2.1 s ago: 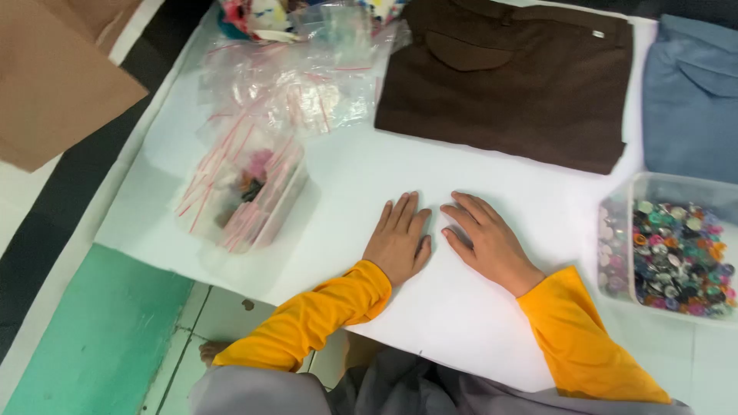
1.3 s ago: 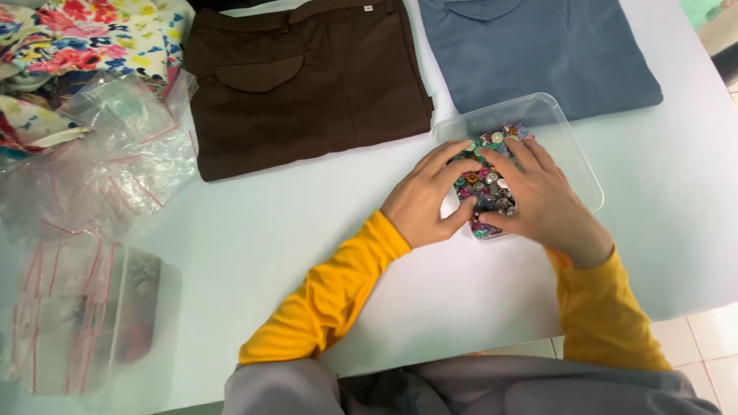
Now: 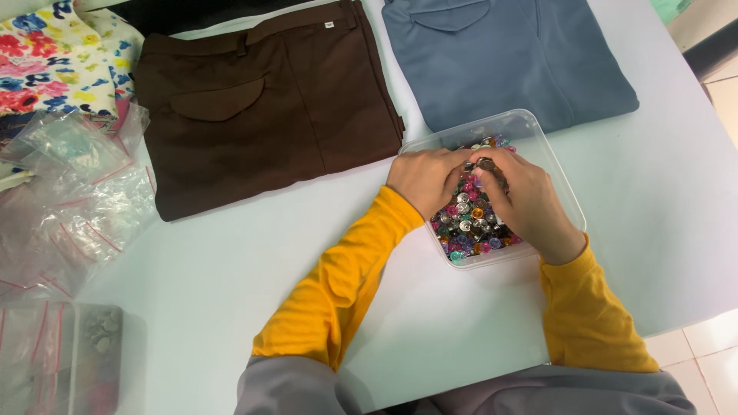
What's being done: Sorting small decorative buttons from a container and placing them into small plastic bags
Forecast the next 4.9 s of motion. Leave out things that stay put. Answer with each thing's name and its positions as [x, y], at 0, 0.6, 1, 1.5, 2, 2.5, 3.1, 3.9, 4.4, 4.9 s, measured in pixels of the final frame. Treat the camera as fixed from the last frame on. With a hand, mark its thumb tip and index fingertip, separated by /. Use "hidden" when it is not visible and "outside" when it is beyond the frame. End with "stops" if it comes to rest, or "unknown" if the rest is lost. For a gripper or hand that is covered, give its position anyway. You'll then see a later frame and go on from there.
left hand: [457, 170]/[469, 157] [466, 209]/[457, 179] [459, 199]/[457, 191] [463, 176]/[467, 163] [468, 197]/[462, 172] [462, 191]/[459, 191] [440, 158]/[449, 141] [324, 240]/[320, 236] [326, 241]/[317, 229] [325, 238]/[321, 233]
right hand: [479, 171]/[471, 158] [497, 180]/[483, 150] [470, 212]/[468, 187] [491, 176]/[482, 164] [481, 193]/[475, 181] [490, 178]/[482, 167] [491, 159]/[480, 160] [350, 230]/[345, 227] [343, 234]/[339, 218] [350, 228]/[344, 222]

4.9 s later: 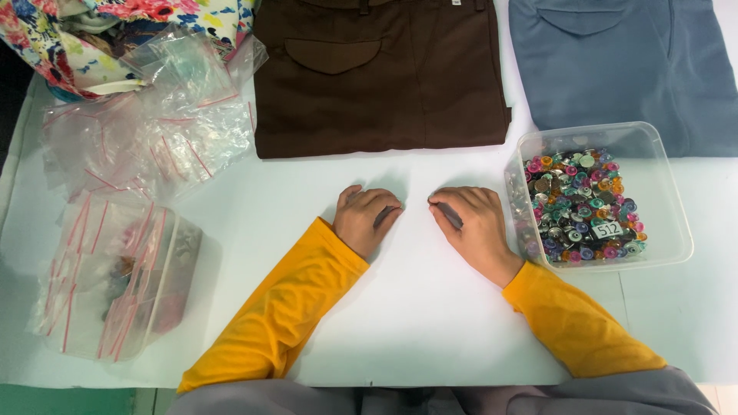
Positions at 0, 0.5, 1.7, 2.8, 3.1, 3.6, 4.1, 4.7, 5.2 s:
left hand: [399, 211]/[396, 206] [397, 209]/[396, 203] [532, 197]/[528, 192] [549, 179]/[563, 163] [561, 173]/[577, 152] [570, 162]/[587, 143] [566, 156]/[578, 144] [565, 159]/[581, 147] [568, 165]/[585, 146]
right hand: [433, 206]/[431, 199] [434, 207]/[432, 194] [558, 198]/[563, 176] [583, 179]/[579, 169] [600, 168]/[604, 159] [584, 169]/[583, 143] [559, 195]/[561, 190] [630, 167]/[603, 150] [629, 156]/[606, 155]

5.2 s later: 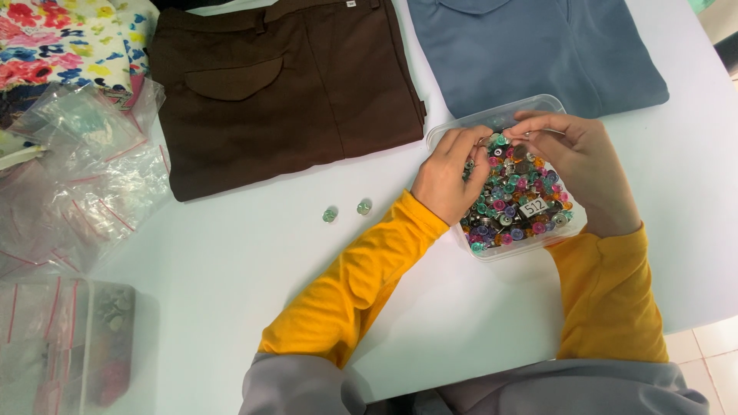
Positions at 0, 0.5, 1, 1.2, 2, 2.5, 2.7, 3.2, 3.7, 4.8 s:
pale green rhinestone button: hidden [453, 172] [284, 229] [282, 229] [279, 227] [279, 226] [281, 227] [278, 227] stops
pale green rhinestone button: hidden hidden [354, 260] [325, 247] [298, 223] [299, 219] stops
left hand: [479, 152]/[489, 132] [457, 178]/[462, 163] [285, 238]/[285, 222] [284, 233]/[284, 221] [288, 235]/[281, 219] [284, 233]/[279, 222] [285, 233]/[279, 223] [284, 235]/[278, 221] [320, 254]/[311, 234] [468, 181]/[468, 166]
right hand: [530, 134]/[509, 137] [514, 159]/[498, 157] [358, 264]/[348, 261] [324, 248]/[319, 247] [293, 228]/[291, 219] [294, 225]/[296, 226] [296, 226]/[297, 227] [296, 228]/[293, 228] [329, 239]/[328, 229] [489, 191]/[484, 163]

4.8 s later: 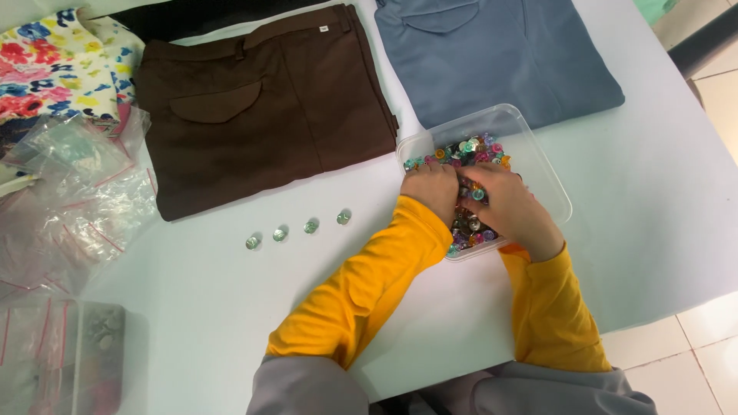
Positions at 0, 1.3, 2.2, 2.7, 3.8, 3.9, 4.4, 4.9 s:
left hand: [444, 190]/[442, 175] [458, 178]/[456, 167] [461, 188]/[466, 166] [451, 185]/[464, 171] [460, 168]/[462, 162] [460, 169]/[464, 163] [458, 169]/[462, 165] [457, 169]/[460, 170]
right hand: [460, 198]/[454, 172] [478, 188]/[469, 155] [495, 162]/[469, 157] [491, 188]/[464, 160] [476, 210]/[470, 185] [473, 205]/[470, 194] [495, 167]/[487, 166] [474, 205]/[475, 186]

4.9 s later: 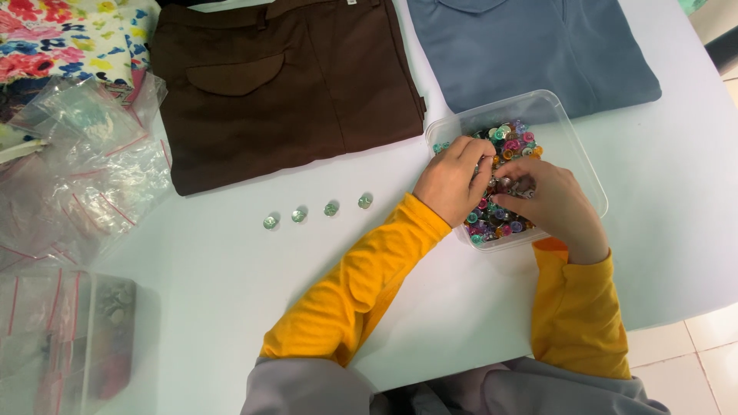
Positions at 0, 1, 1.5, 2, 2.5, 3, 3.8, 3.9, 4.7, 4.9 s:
pale green rhinestone button: hidden hidden hidden hidden [296, 256] [291, 256] [276, 252] stops
pale green rhinestone button: hidden hidden hidden hidden [342, 252] [316, 247] [313, 240] stops
left hand: [485, 160]/[488, 161] [344, 245]/[343, 240] [248, 233]/[251, 230] [253, 233]/[255, 232] [295, 262]/[296, 254] [298, 266]/[291, 250] [375, 270]/[373, 257] [431, 260]/[436, 235] [480, 193]/[482, 175] [495, 175]/[496, 173]
right hand: [497, 199]/[499, 179] [471, 177]/[469, 178] [248, 256]/[232, 260] [269, 261]/[253, 264] [326, 261]/[317, 252] [303, 257]/[299, 255] [430, 213]/[429, 219] [487, 195]/[488, 181] [502, 202]/[505, 179] [523, 198]/[513, 171]

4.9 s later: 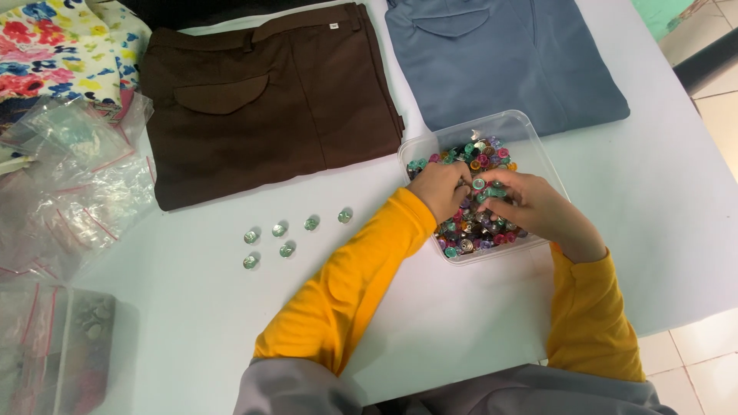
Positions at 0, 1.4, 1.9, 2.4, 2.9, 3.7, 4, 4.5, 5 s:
small tag labeled 512: [493, 213] [493, 213] [493, 213] [493, 213] [493, 213] [493, 213] [493, 213] [495, 222] [511, 205]
left hand: [466, 186]/[468, 184] [474, 193]/[488, 168] [477, 178]/[488, 172] [488, 182]/[501, 172] [493, 193]/[489, 183] [487, 179]/[480, 191] [476, 164]/[469, 163] [450, 198]/[466, 168] [458, 173]/[458, 171]
right hand: [490, 207]/[481, 181] [510, 192]/[501, 180] [510, 179]/[494, 177] [508, 183]/[495, 183] [516, 188]/[483, 176] [520, 172]/[489, 157] [525, 165]/[491, 157] [477, 251]/[472, 182] [488, 210]/[482, 192]

